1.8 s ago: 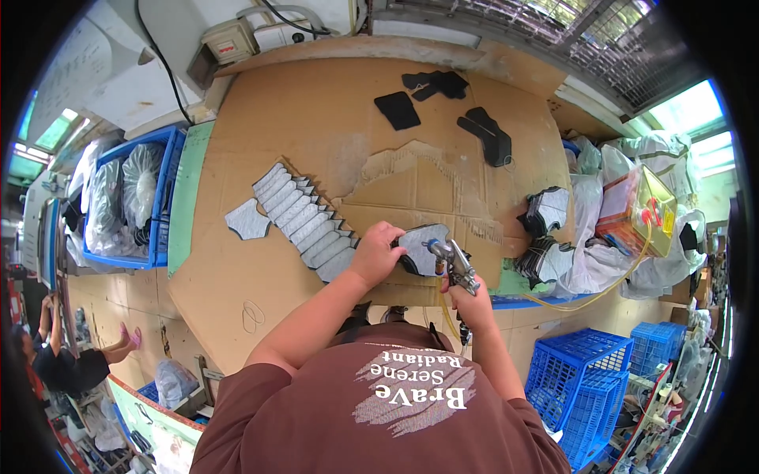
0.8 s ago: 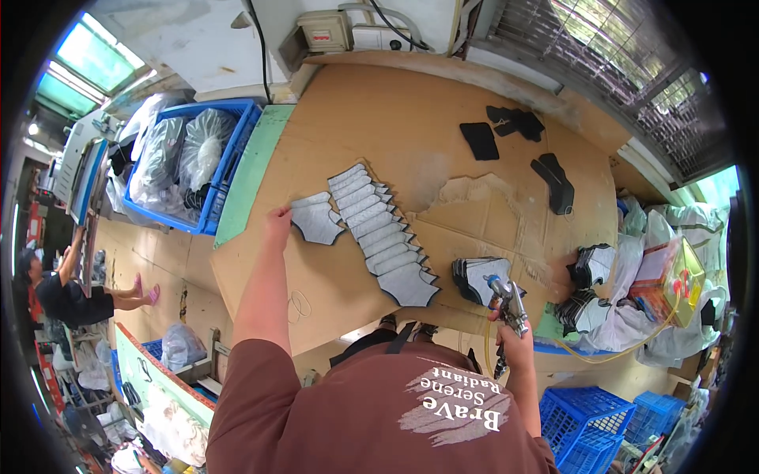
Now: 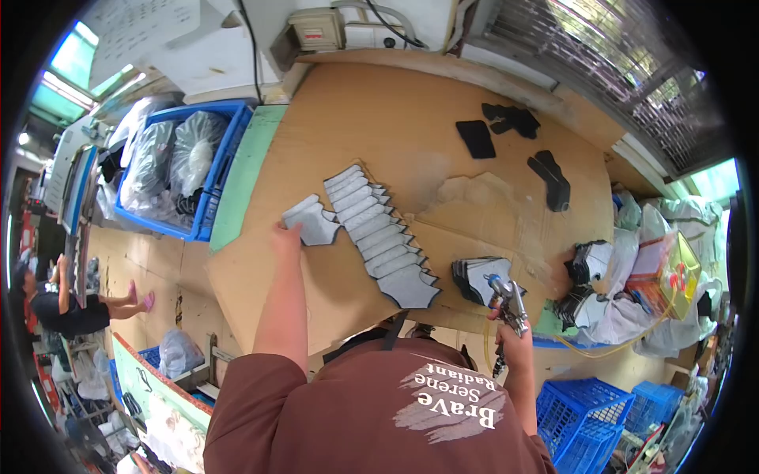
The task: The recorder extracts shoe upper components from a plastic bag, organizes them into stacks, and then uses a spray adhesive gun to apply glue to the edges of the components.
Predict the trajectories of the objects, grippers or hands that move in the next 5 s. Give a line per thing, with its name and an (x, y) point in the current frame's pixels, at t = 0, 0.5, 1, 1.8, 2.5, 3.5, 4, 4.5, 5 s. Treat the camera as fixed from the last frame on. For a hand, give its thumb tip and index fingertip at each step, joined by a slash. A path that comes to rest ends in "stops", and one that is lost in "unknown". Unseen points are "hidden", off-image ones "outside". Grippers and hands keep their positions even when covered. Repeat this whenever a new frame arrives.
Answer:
gray shoe upper piece: (486, 278) (486, 278) (486, 278) (430, 251) (317, 239) (317, 239) (317, 239) hidden hidden
gray shoe upper piece: hidden hidden hidden (482, 276) (482, 276) (485, 278) (408, 241) (318, 247) (320, 249)
left hand: (298, 228)/(282, 227) (462, 282)/(460, 267) (460, 282)/(456, 266) (387, 244)/(385, 242) (312, 228)/(308, 228) (459, 276)/(454, 261) (373, 245)/(368, 241) (291, 247)/(287, 246) (448, 273)/(444, 258)

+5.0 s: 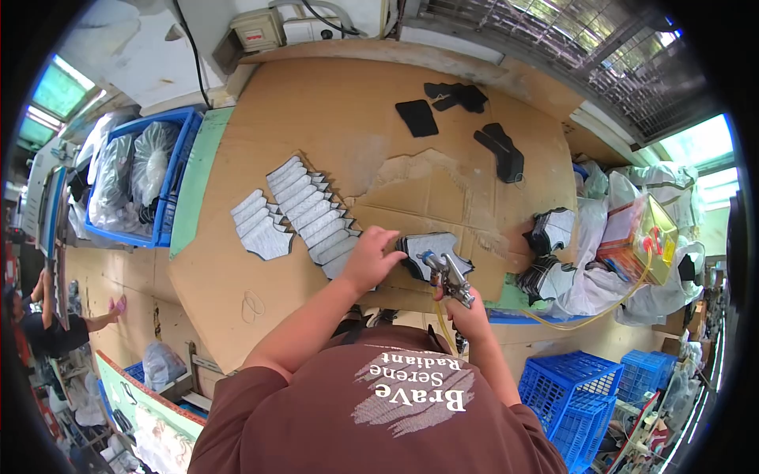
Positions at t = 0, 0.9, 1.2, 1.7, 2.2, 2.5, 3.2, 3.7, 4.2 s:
metal spray adhesive gun: (451, 278) (478, 276) (471, 279) (474, 276) (473, 276) (478, 280) (464, 278) (450, 278) (448, 277)
gray shoe upper piece: (431, 252) (431, 252) (431, 252) (434, 255) (427, 258) (323, 240) (272, 248) stops
left hand: (395, 254)/(391, 240) (407, 260)/(407, 239) (409, 257)/(409, 239) (411, 260)/(413, 242) (399, 261)/(395, 253) (291, 241)/(290, 236) (412, 260)/(399, 259) (403, 260)/(397, 261) (405, 258)/(399, 258)
right hand: (445, 300)/(439, 290) (468, 299)/(464, 286) (464, 302)/(458, 284) (466, 301)/(459, 282) (467, 306)/(461, 284) (471, 307)/(466, 287) (458, 304)/(452, 284) (445, 303)/(439, 291) (446, 301)/(439, 290)

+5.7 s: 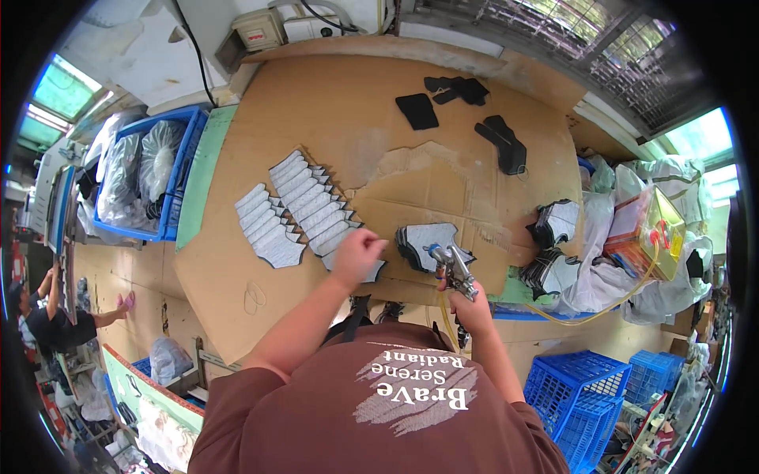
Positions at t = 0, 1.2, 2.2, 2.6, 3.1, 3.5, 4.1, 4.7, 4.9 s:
metal spray adhesive gun: (455, 270) (470, 267) (469, 269) (451, 269) (458, 268) (477, 268) (471, 268) (470, 268) (476, 271)
gray shoe upper piece: (428, 243) (430, 246) (285, 258) (283, 258) (283, 258) (283, 258) (283, 258) (283, 258) hidden
gray shoe upper piece: hidden hidden (429, 246) (429, 246) (429, 246) (429, 246) (433, 248) (422, 245) (347, 249)
left hand: (377, 245)/(369, 242) (410, 246)/(401, 249) (266, 265)/(263, 267) (383, 249)/(373, 246) (411, 250)/(401, 253) (405, 250)/(398, 253) (418, 248)/(409, 247) (395, 249)/(391, 250) (325, 256)/(321, 253)
right hand: (450, 293)/(444, 277) (461, 289)/(457, 277) (462, 292)/(456, 279) (445, 292)/(440, 282) (451, 292)/(446, 282) (464, 289)/(460, 277) (462, 292)/(457, 275) (464, 292)/(459, 276) (467, 295)/(464, 277)

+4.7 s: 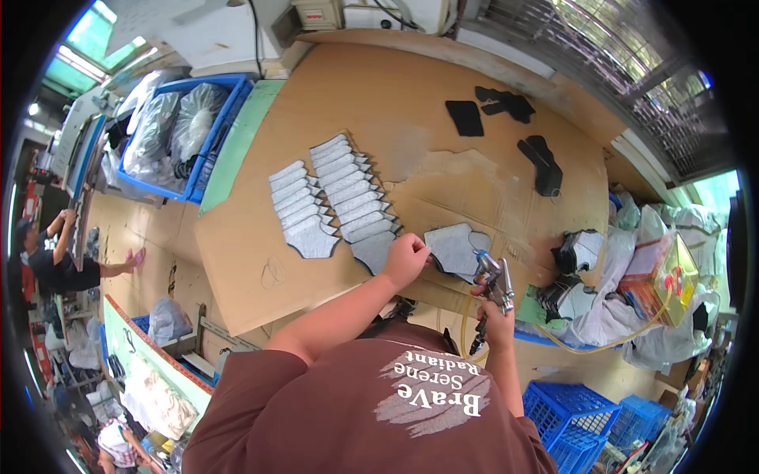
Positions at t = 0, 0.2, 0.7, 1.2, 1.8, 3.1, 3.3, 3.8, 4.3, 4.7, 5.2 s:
metal spray adhesive gun: (496, 281) (500, 285) (494, 281) (483, 274) (495, 278) (477, 274) (479, 273) (500, 277) (491, 278) (479, 276) (483, 272)
gray shoe upper piece: (457, 250) (381, 240) (324, 250) (324, 250) (324, 250) hidden hidden hidden hidden hidden hidden
gray shoe upper piece: hidden (467, 253) (467, 253) (467, 253) (467, 253) (325, 263) (325, 263) (325, 263) hidden hidden hidden
gray shoe upper piece: hidden hidden hidden hidden hidden (460, 249) (460, 249) (458, 253) (334, 270) stops
left hand: (426, 249)/(421, 250) (355, 244)/(350, 240) (319, 245)/(314, 241) (447, 249)/(434, 244) (445, 248)/(434, 248) (440, 250)/(431, 248) (439, 250)/(430, 248) (435, 248)/(427, 248) (310, 273)/(306, 275) (406, 254)/(397, 252) (442, 249)/(431, 249)
right hand: (485, 304)/(484, 287) (488, 307)/(488, 289) (483, 304)/(480, 287) (473, 296)/(470, 285) (481, 297)/(479, 286) (468, 297)/(464, 288) (470, 295)/(466, 286) (486, 298)/(484, 283) (482, 301)/(478, 283) (470, 297)/(466, 287) (473, 294)/(470, 284)

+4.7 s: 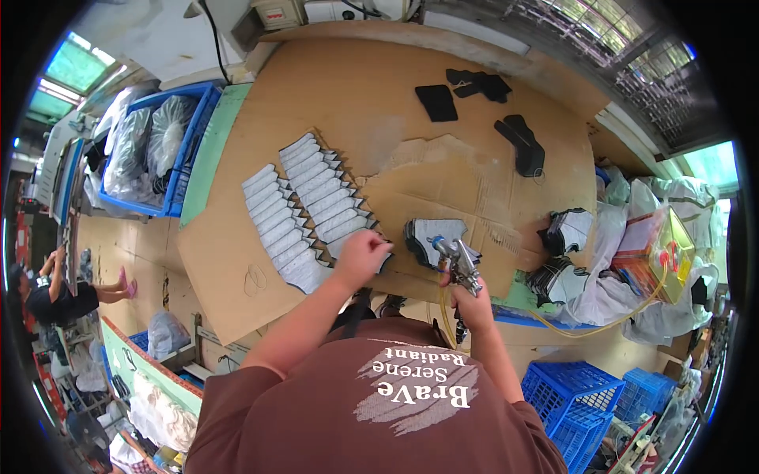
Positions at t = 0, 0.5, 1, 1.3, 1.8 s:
metal spray adhesive gun: (460, 265) (463, 260) (482, 262) (476, 265) (469, 263)
gray shoe upper piece: (439, 239) (439, 239) (436, 243) (355, 267) (315, 281)
left hand: (383, 249)/(373, 247) (419, 240)/(408, 241) (412, 239)/(403, 242) (323, 271)/(319, 272) (291, 285)/(287, 288)
right hand: (452, 288)/(447, 278) (455, 284)/(451, 273) (471, 286)/(467, 269) (468, 290)/(463, 271) (463, 290)/(456, 270)

